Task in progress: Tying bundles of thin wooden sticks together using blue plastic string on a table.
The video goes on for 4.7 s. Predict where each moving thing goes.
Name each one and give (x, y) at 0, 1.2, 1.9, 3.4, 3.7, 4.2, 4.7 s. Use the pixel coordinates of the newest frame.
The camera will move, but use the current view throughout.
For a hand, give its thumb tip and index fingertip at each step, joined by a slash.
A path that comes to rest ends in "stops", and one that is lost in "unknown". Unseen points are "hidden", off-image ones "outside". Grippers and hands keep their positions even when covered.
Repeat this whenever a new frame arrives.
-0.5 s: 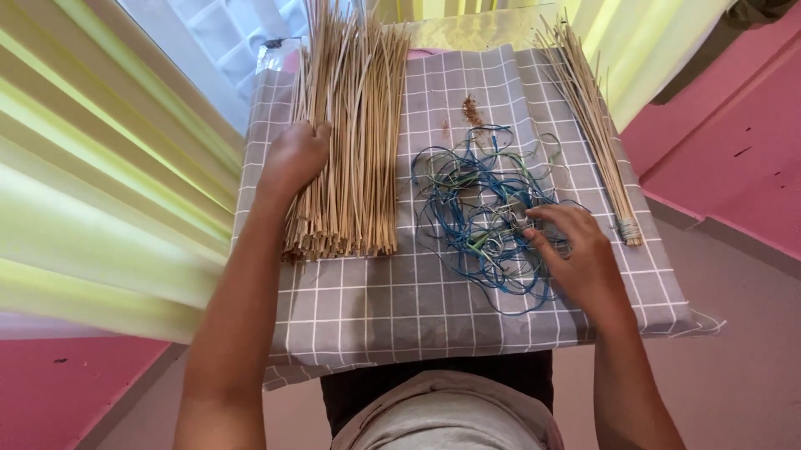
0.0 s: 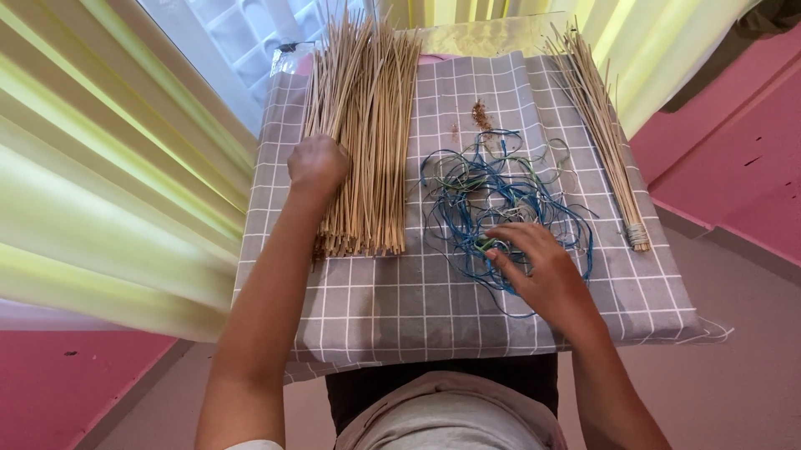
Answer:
small bundle of thin wooden sticks: (605, 140) (605, 140) (605, 140) (612, 121) (657, 88) (408, 39) (348, 20)
pale plastic tie string: (637, 234) (637, 234) (637, 234) hidden hidden (463, 163) (404, 144)
left hand: (343, 152)/(326, 158) (351, 138)/(317, 147) (353, 136)/(337, 114) (356, 146)/(348, 124) (368, 147)/(376, 145) (427, 77)/(442, 46) (365, 41)/(386, 40)
right hand: (491, 255)/(487, 234) (438, 286)/(428, 269) (444, 288)/(434, 269) (626, 186)/(643, 182) (654, 155)/(666, 154) (440, 86)/(425, 79) (415, 105)/(410, 102)

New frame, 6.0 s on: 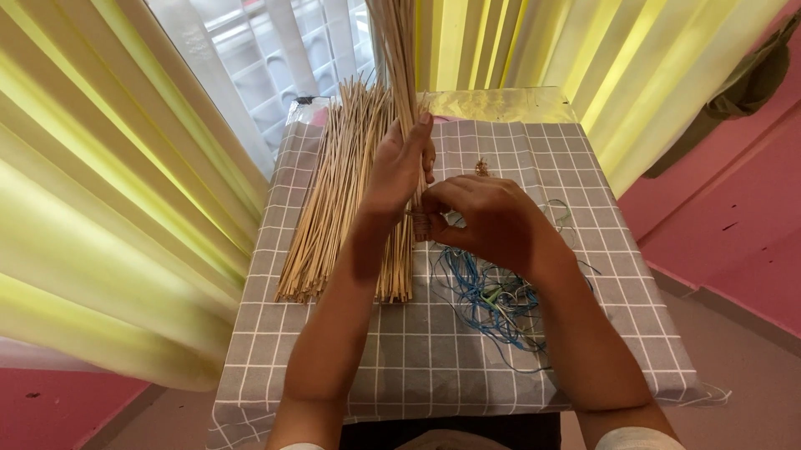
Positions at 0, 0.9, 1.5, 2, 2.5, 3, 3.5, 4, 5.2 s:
small bundle of thin wooden sticks: (404, 94) (419, 97) (371, 103) (406, 119) (418, 115) (401, 117) (376, 113) (408, 140) hidden
pale plastic tie string: (422, 224) (416, 232) (476, 188) (531, 191) (524, 211) (526, 230) (529, 249) hidden hidden
left hand: (424, 115)/(418, 124) (435, 130)/(417, 138) (409, 120)/(423, 134) (458, 138)/(467, 148) (474, 148)/(478, 147) (454, 138)/(460, 138) (418, 132)/(413, 138) (437, 168)/(425, 187) (372, 198)/(353, 206)
right hand: (426, 219)/(430, 210) (418, 228)/(424, 220) (485, 187)/(489, 175) (547, 188)/(552, 184) (537, 185)/(545, 185) (483, 203)/(489, 196) (511, 234)/(521, 230) (418, 196)/(425, 212) (408, 214)/(406, 220)

